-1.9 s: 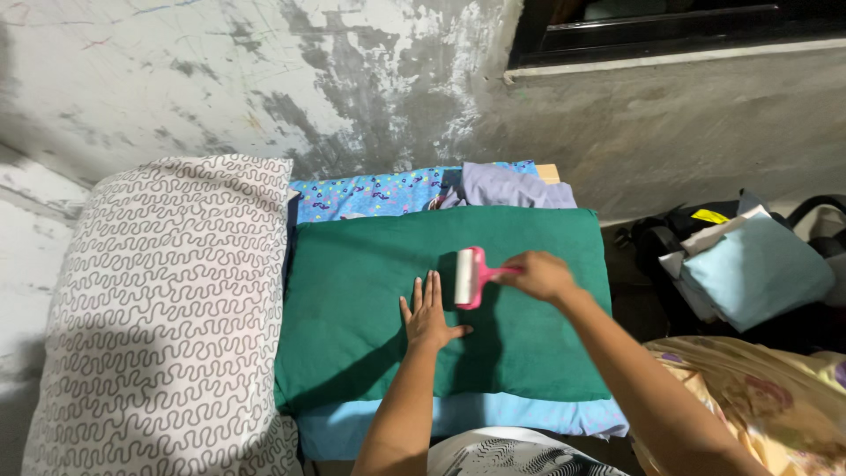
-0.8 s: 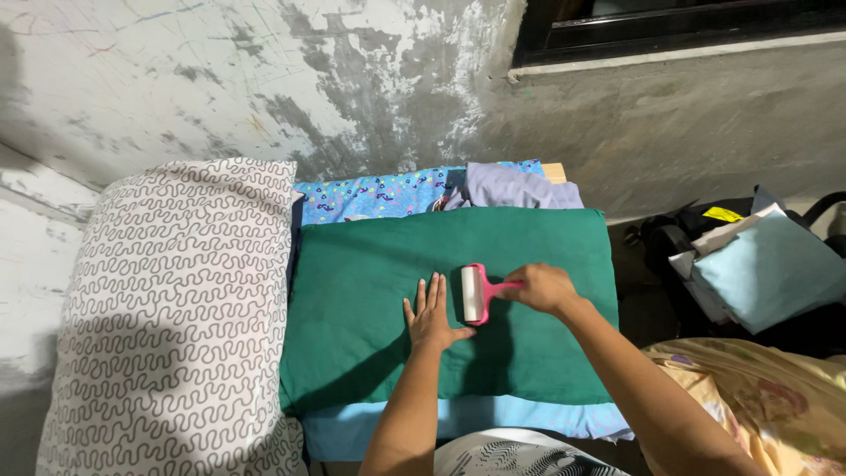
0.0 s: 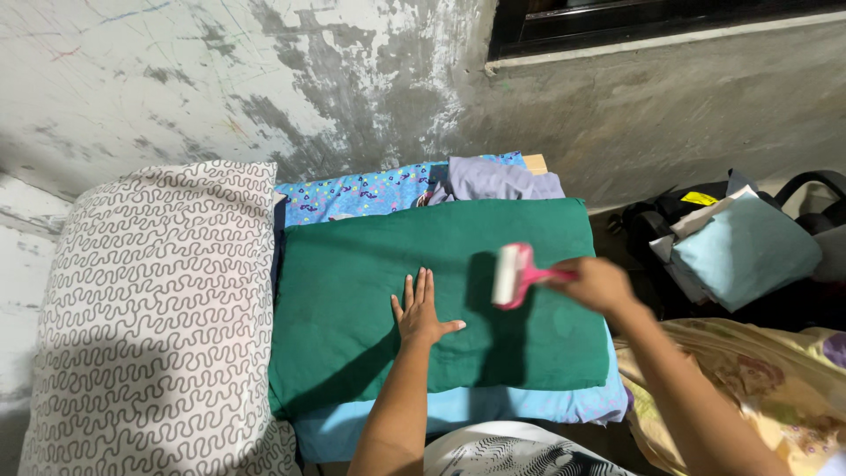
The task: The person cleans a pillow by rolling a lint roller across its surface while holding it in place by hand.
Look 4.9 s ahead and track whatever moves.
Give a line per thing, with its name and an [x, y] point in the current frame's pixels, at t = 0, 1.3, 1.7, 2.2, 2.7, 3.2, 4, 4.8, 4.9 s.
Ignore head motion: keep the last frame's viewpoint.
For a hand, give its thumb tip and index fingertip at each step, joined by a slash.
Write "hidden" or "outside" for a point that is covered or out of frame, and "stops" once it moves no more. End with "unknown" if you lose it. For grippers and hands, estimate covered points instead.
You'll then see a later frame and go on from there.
pink lint roller: [524, 276] [495, 256] [621, 269] [475, 259] [613, 274] [481, 253] [620, 249] [598, 247] [624, 253]
left hand: [463, 329]/[426, 270] [471, 309]/[442, 250] [469, 311]/[439, 251] [468, 308]/[432, 249] [471, 308]/[435, 249] [472, 309]/[435, 249] [470, 282]/[432, 242] [462, 282]/[435, 234] [462, 282]/[433, 233]
right hand: [547, 288]/[556, 271] [511, 259]/[521, 249] [635, 273]/[647, 268] [491, 261]/[499, 251] [636, 277]/[643, 270] [495, 252]/[514, 253] [645, 251]/[653, 259] [615, 247]/[629, 249] [637, 252]/[656, 249]

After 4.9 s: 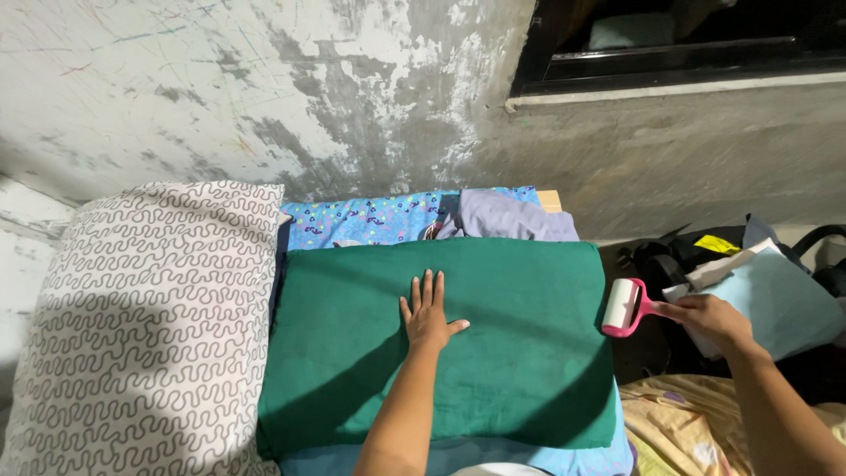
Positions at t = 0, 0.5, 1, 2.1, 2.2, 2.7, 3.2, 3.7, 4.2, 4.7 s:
pink lint roller: [637, 307] [473, 258] [614, 283] [620, 297] [625, 297] [577, 256] [598, 350] [595, 341] [625, 369] [595, 314]
left hand: [466, 326]/[438, 272] [472, 319]/[440, 268] [473, 322]/[442, 270] [472, 321]/[442, 268] [472, 321]/[441, 268] [470, 321]/[440, 267] [471, 321]/[440, 268] [520, 385]/[529, 341] [565, 402]/[575, 375] [581, 412]/[591, 369]
right hand: [651, 308]/[671, 305] [487, 257]/[508, 259] [633, 282]/[648, 292] [640, 295]/[651, 319] [649, 298]/[666, 323] [597, 264]/[598, 289] [617, 368]/[613, 398] [611, 352]/[610, 372] [627, 405]/[636, 393] [604, 345]/[609, 321]

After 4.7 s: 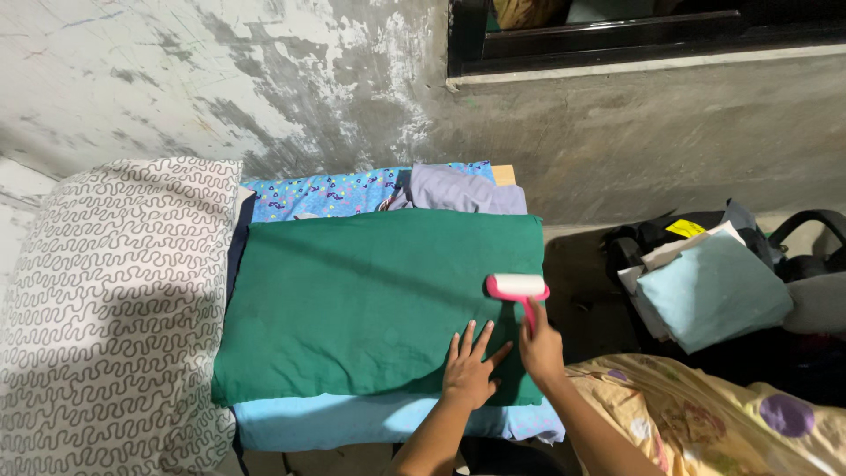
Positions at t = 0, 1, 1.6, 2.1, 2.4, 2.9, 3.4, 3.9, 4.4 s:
pink lint roller: [520, 291] [533, 245] [542, 315] [541, 232] [541, 327] [523, 224] [537, 326] [495, 226] [510, 314]
left hand: [499, 383]/[512, 343] [503, 384]/[514, 343] [503, 382]/[514, 342] [500, 353]/[503, 317] [499, 355]/[501, 318] [495, 358]/[498, 317] [495, 359]/[497, 321] [493, 357]/[497, 320] [464, 358]/[470, 330]
right hand: [525, 321]/[533, 298] [540, 262]/[547, 247] [552, 343]/[559, 324] [550, 244]/[551, 236] [551, 353]/[558, 335] [533, 236]/[540, 222] [544, 356]/[553, 332] [498, 248]/[503, 229] [513, 351]/[522, 324]

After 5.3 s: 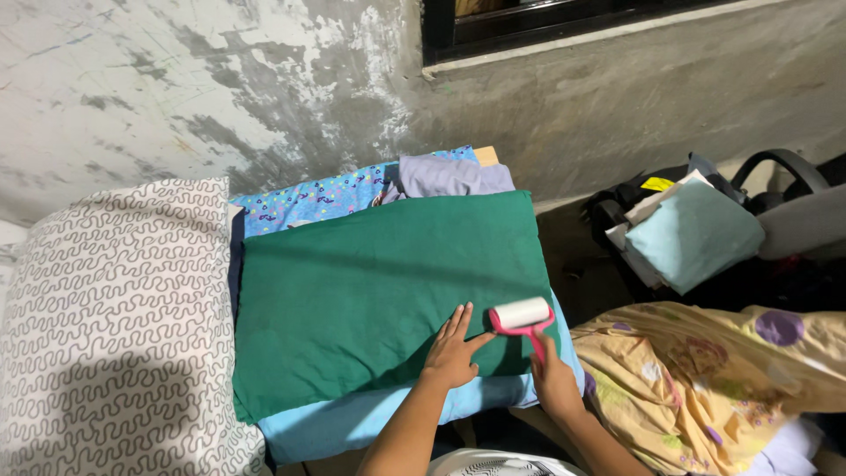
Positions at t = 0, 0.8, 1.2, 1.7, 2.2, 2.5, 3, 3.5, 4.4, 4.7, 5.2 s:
pink lint roller: [525, 323] [522, 313] [527, 327] [526, 284] [544, 328] [541, 268] [558, 382] [495, 296] [497, 313] [495, 295] [525, 372]
left hand: [475, 368]/[493, 334] [466, 376]/[491, 347] [466, 373]/[490, 348] [469, 372]/[492, 346] [468, 370]/[494, 345] [471, 371]/[492, 343] [475, 377]/[489, 345] [447, 381]/[476, 353] [439, 381]/[471, 358] [439, 384]/[464, 351] [403, 389]/[424, 352]
right hand: [532, 360]/[538, 334] [530, 340]/[537, 316] [534, 350]/[542, 328] [535, 306]/[545, 285] [553, 354]/[562, 339] [550, 282]/[557, 275] [572, 419]/[576, 388] [497, 318]/[502, 303] [498, 331]/[506, 316] [501, 321]/[508, 304] [542, 405]/[544, 374]

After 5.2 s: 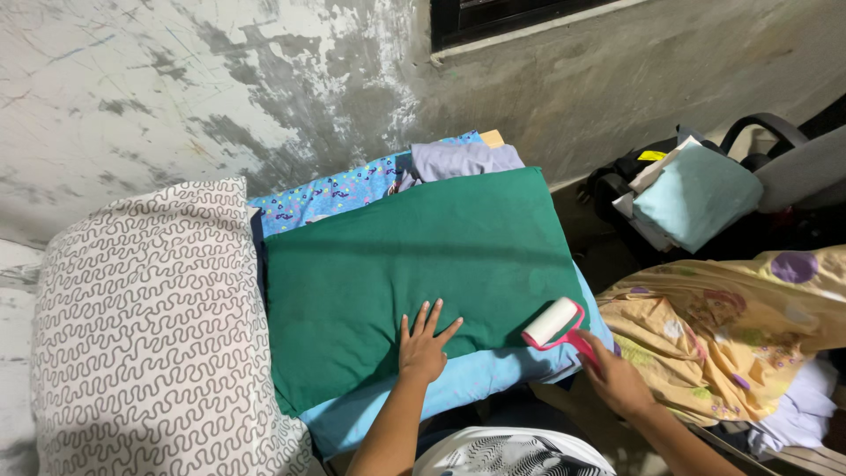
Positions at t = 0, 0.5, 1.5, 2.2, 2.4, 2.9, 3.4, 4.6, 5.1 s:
pink lint roller: [560, 329] [506, 312] [524, 335] [567, 341] [526, 313] [472, 238] [487, 258] [493, 240] [497, 262]
left hand: [442, 356]/[460, 318] [433, 354]/[456, 317] [434, 356]/[454, 314] [438, 355]/[458, 315] [448, 357]/[464, 317] [439, 350]/[460, 313] [442, 353]/[462, 314] [440, 344]/[457, 299] [442, 327]/[459, 291]
right hand: [580, 359]/[580, 329] [529, 339]/[519, 312] [550, 359]/[529, 337] [590, 374]/[572, 345] [543, 348]/[538, 314] [478, 255]/[481, 236] [498, 281]/[498, 257] [499, 262]/[505, 240] [500, 284]/[511, 265]

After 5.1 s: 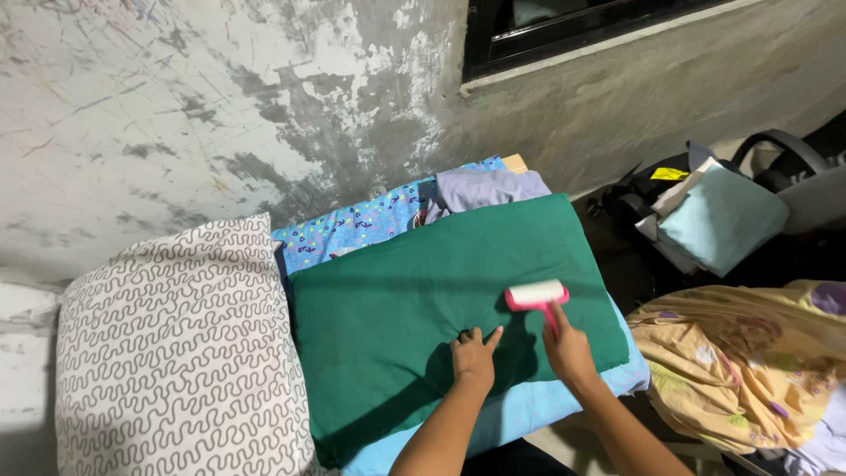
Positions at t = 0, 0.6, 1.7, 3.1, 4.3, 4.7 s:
pink lint roller: [539, 300] [506, 194] [498, 200] [514, 286] [528, 319] [472, 270]
left hand: [484, 367]/[498, 327] [481, 364]/[497, 326] [477, 334]/[488, 297] [481, 353]/[481, 315] [468, 351]/[450, 303] [470, 353]/[440, 307]
right hand: [545, 324]/[554, 302] [510, 201]/[517, 186] [500, 212]/[508, 195] [524, 316]/[529, 283] [542, 349]/[542, 316] [482, 295]/[486, 268]

